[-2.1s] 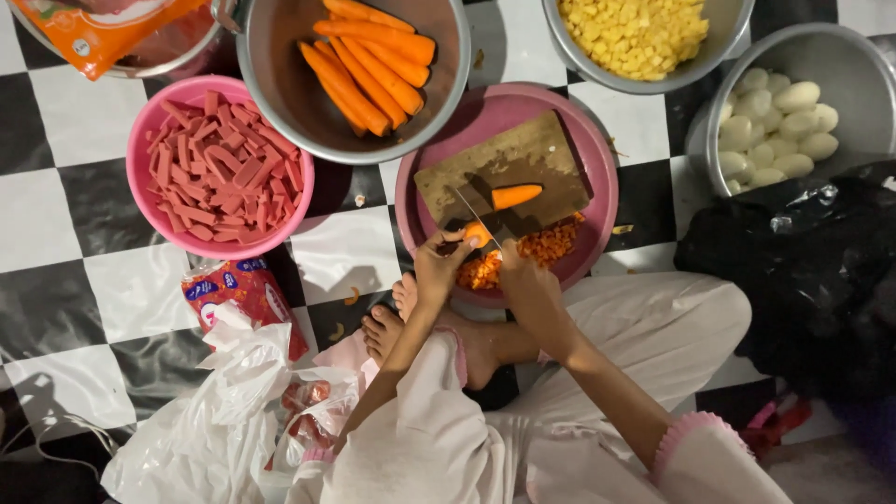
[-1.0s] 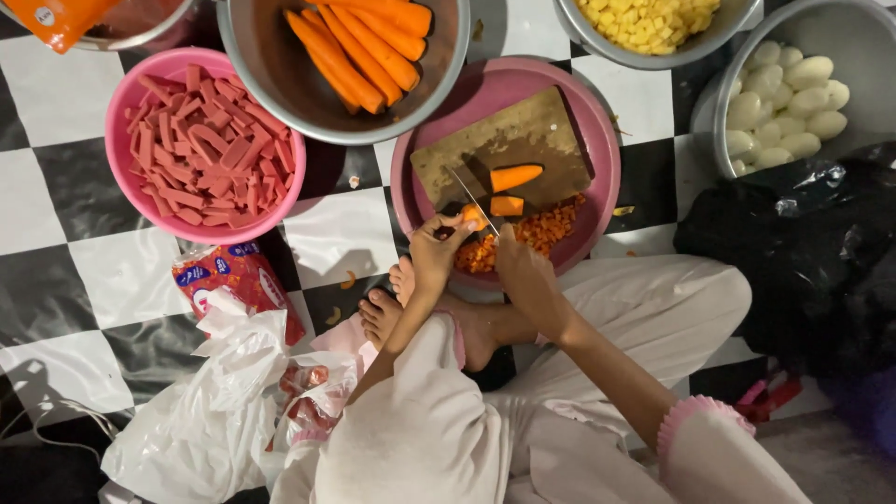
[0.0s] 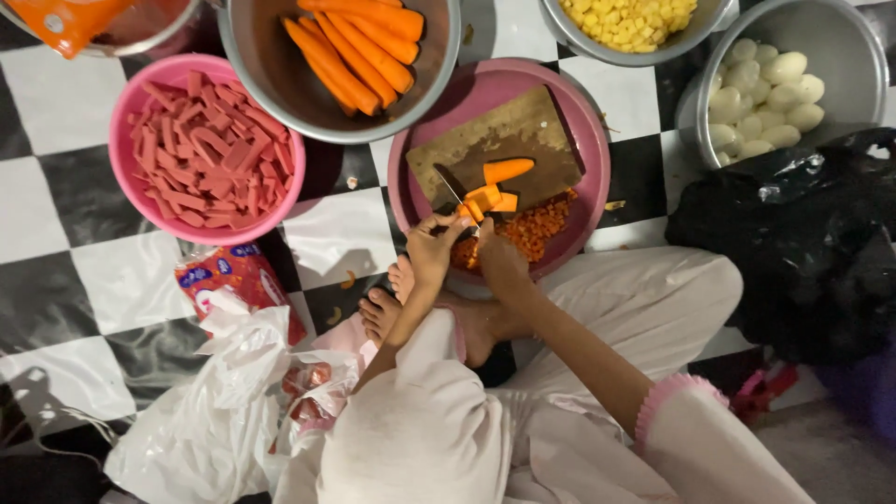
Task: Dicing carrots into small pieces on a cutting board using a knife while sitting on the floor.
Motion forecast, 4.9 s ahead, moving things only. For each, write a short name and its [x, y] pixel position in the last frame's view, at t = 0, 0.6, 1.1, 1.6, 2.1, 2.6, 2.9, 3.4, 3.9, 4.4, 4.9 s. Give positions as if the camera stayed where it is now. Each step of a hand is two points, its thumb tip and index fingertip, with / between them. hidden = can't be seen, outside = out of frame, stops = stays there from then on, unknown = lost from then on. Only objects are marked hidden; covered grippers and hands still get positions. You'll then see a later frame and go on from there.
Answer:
kitchen knife: [459, 197] [464, 203] [454, 193] [506, 177] [594, 216] [584, 201] [522, 201] [467, 192] [459, 194] [455, 189] [462, 196]
thick carrot chunk: [466, 213] [467, 210] [471, 210] [480, 192] [505, 177] [482, 166] stops
tapered carrot piece: [508, 169] [508, 169] [508, 169] [508, 169] [508, 169] [524, 127] [485, 222] [482, 208] [486, 181] [490, 232] [492, 228]
left hand: [470, 220]/[459, 220] [466, 217]/[460, 218] [466, 215]/[459, 215] [483, 203]/[455, 180] [528, 198]/[501, 156] [504, 132]/[498, 111] [466, 217]/[461, 194] [464, 214]/[463, 213] [460, 206]/[460, 212] [462, 213]/[464, 217] [455, 210]/[454, 219]
right hand: [488, 233]/[493, 241] [497, 251]/[501, 246] [485, 239]/[485, 234] [522, 222]/[521, 207] [579, 259]/[592, 245] [565, 243]/[587, 226] [520, 252]/[531, 234] [489, 237]/[494, 220] [487, 234]/[487, 217] [484, 229]/[483, 213] [492, 235]/[490, 215]

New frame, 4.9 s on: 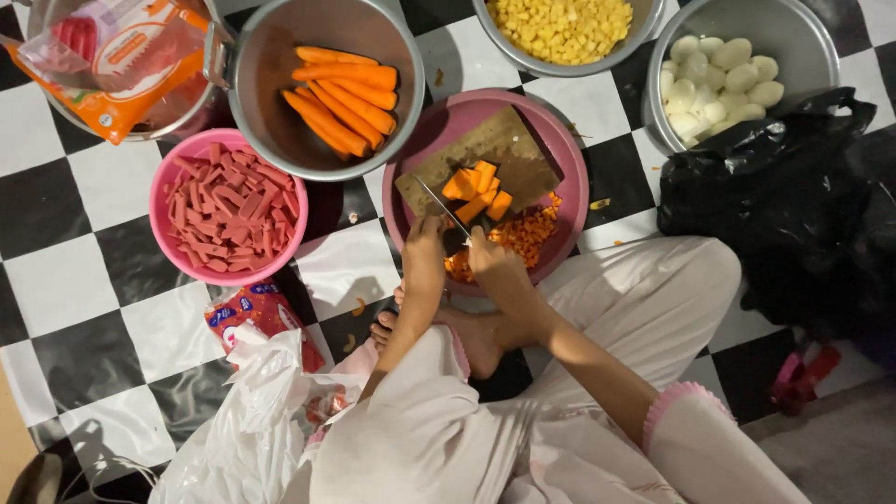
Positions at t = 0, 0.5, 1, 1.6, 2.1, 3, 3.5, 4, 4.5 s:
kitchen knife: [447, 210] [448, 213] [445, 215] [457, 214] [443, 221] [441, 223] [447, 225] [449, 231] [494, 222]
left hand: [442, 224]/[441, 232] [442, 219]/[440, 228] [447, 226]/[443, 222] [445, 226]/[437, 230] [448, 232]/[441, 230] [447, 235]/[440, 235] [450, 235]/[445, 231] [461, 234]/[458, 231] [444, 246]/[443, 238]
right hand: [481, 244]/[475, 225] [479, 246]/[473, 225] [479, 251]/[467, 238] [479, 251]/[485, 234] [474, 256]/[476, 240] [478, 248]/[479, 252] [483, 249]/[476, 239] [486, 261]/[484, 261] [510, 258]/[528, 264]

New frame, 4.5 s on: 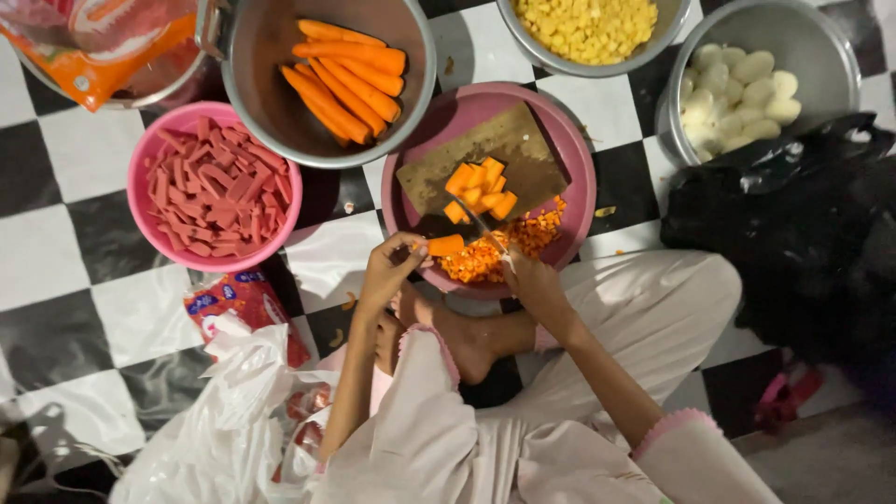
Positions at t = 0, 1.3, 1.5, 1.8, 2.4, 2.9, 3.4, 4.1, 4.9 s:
kitchen knife: [482, 227] [441, 202] [438, 205] [434, 205] [455, 207] [450, 213] [445, 200] [438, 202] [438, 204]
flat carrot slice: [445, 245] [434, 218] [437, 218] [441, 220] [444, 221] [442, 225] [440, 215] stops
left hand: [432, 252]/[431, 243] [437, 222]/[422, 206] [436, 219]/[425, 207] [435, 219]/[427, 208] [439, 220]/[430, 211] [435, 219]/[426, 209] [434, 217]/[427, 208] [431, 220]/[426, 208] [433, 219]/[433, 211]
right hand: [496, 266]/[513, 273] [465, 236]/[468, 220] [459, 242]/[464, 224] [458, 241]/[461, 220] [479, 240]/[486, 225] [476, 250]/[479, 229] [474, 245]/[477, 227] [466, 238]/[477, 220] [467, 244]/[474, 223]

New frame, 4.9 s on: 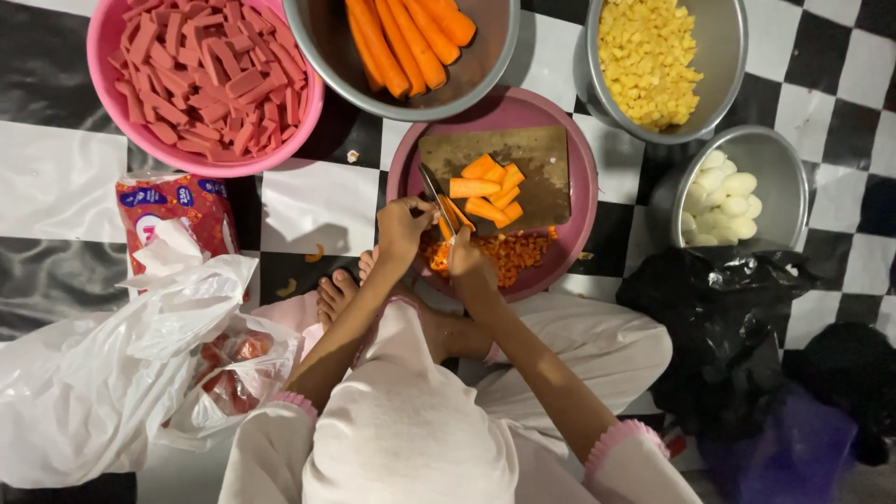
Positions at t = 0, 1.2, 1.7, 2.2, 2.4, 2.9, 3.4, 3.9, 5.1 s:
kitchen knife: [441, 204] [511, 226] [498, 230] [499, 223] [504, 224] [487, 223] [498, 204] [491, 203] [481, 217]
flat carrot slice: [448, 220] [460, 225] [461, 224] [471, 225] [465, 224] [470, 225] [483, 225] stops
left hand: [436, 218]/[438, 210] [451, 234]/[462, 207] [464, 218]/[465, 209] [478, 219]/[476, 205] [460, 223]/[460, 208] [457, 226]/[467, 214] [462, 230]/[480, 213] [461, 229]/[480, 206] [459, 231]/[468, 228]
right hand: [458, 253]/[468, 234] [512, 271]/[527, 255] [504, 274]/[519, 257] [500, 271]/[515, 253] [504, 270]/[518, 254] [502, 266]/[512, 249] [507, 241]/[518, 229] [491, 241]/[505, 234] [486, 267]/[495, 259]

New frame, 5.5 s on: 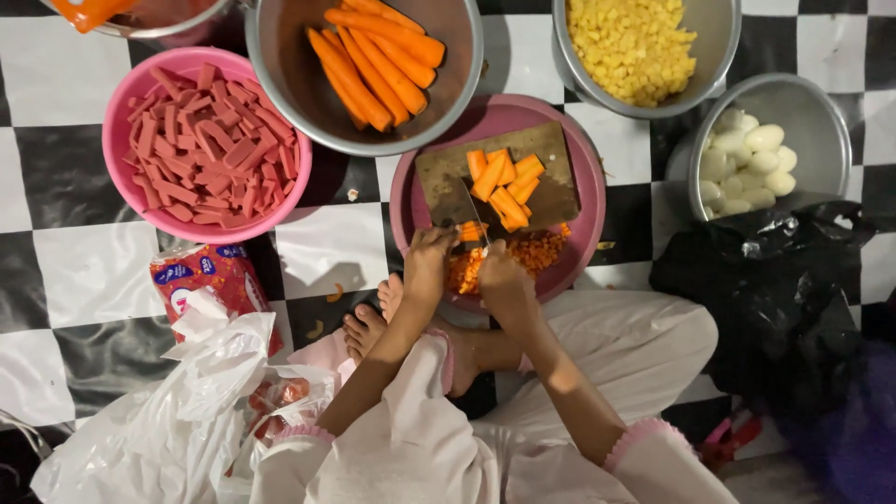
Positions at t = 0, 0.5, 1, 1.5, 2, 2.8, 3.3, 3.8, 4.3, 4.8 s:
kitchen knife: [476, 216] [466, 212] [463, 204] [469, 210] [463, 195] [459, 202] [458, 198] [535, 240] [548, 247] [541, 244]
flat carrot slice: [489, 176] [489, 176] [489, 176] [489, 176] [489, 176] [489, 176] [489, 176] [489, 176] [489, 176] [484, 194]
small heap of diced carrot: hidden hidden [478, 222] [478, 222] [478, 222] [478, 222] [478, 222] [488, 232] [492, 265] [491, 266]
left hand: [456, 243]/[460, 240] [455, 242]/[460, 244] [453, 240]/[455, 241] [464, 241]/[453, 227] [451, 233]/[451, 238] [445, 238]/[452, 235] [445, 233]/[449, 238] [499, 237]/[484, 206] [510, 261]/[514, 251] [485, 187]/[472, 170]
right hand: [490, 262]/[497, 242] [472, 264]/[486, 244] [470, 254]/[486, 240] [483, 256]/[495, 250] [479, 247]/[494, 234] [468, 250]/[481, 240] [465, 256]/[476, 244] [527, 291]/[532, 278] [537, 294]/[549, 286] [534, 295]/[535, 284]

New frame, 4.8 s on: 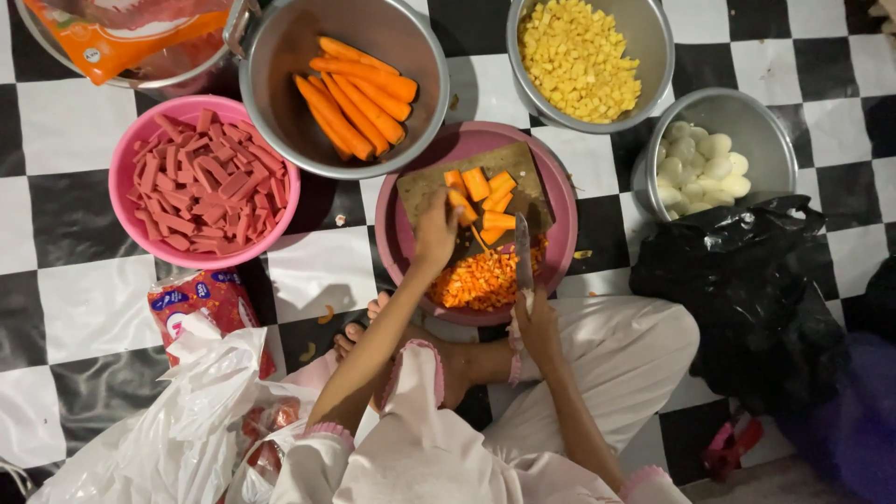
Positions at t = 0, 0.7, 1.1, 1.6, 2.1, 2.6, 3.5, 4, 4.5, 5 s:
kitchen knife: [524, 255] [523, 256] [482, 239] [465, 228] [460, 229] [459, 229] [452, 220] [457, 237] [452, 234] [448, 237]
flat carrot slice: [462, 207] [441, 222] [460, 248] [462, 249] [458, 250] stops
left hand: [465, 203]/[453, 189] [437, 219]/[429, 209] [454, 241]/[444, 227] [454, 241]/[447, 238] [447, 240]/[447, 234] [447, 238]/[444, 234] [442, 238]/[442, 233] [444, 242]/[441, 240] stops
right hand: [521, 304]/[521, 293] [514, 299]/[527, 289] [487, 285]/[499, 264] [478, 269]/[486, 254] [473, 265]/[482, 251] [471, 270]/[476, 253] [469, 266]/[474, 253] [467, 286]/[476, 270] stops

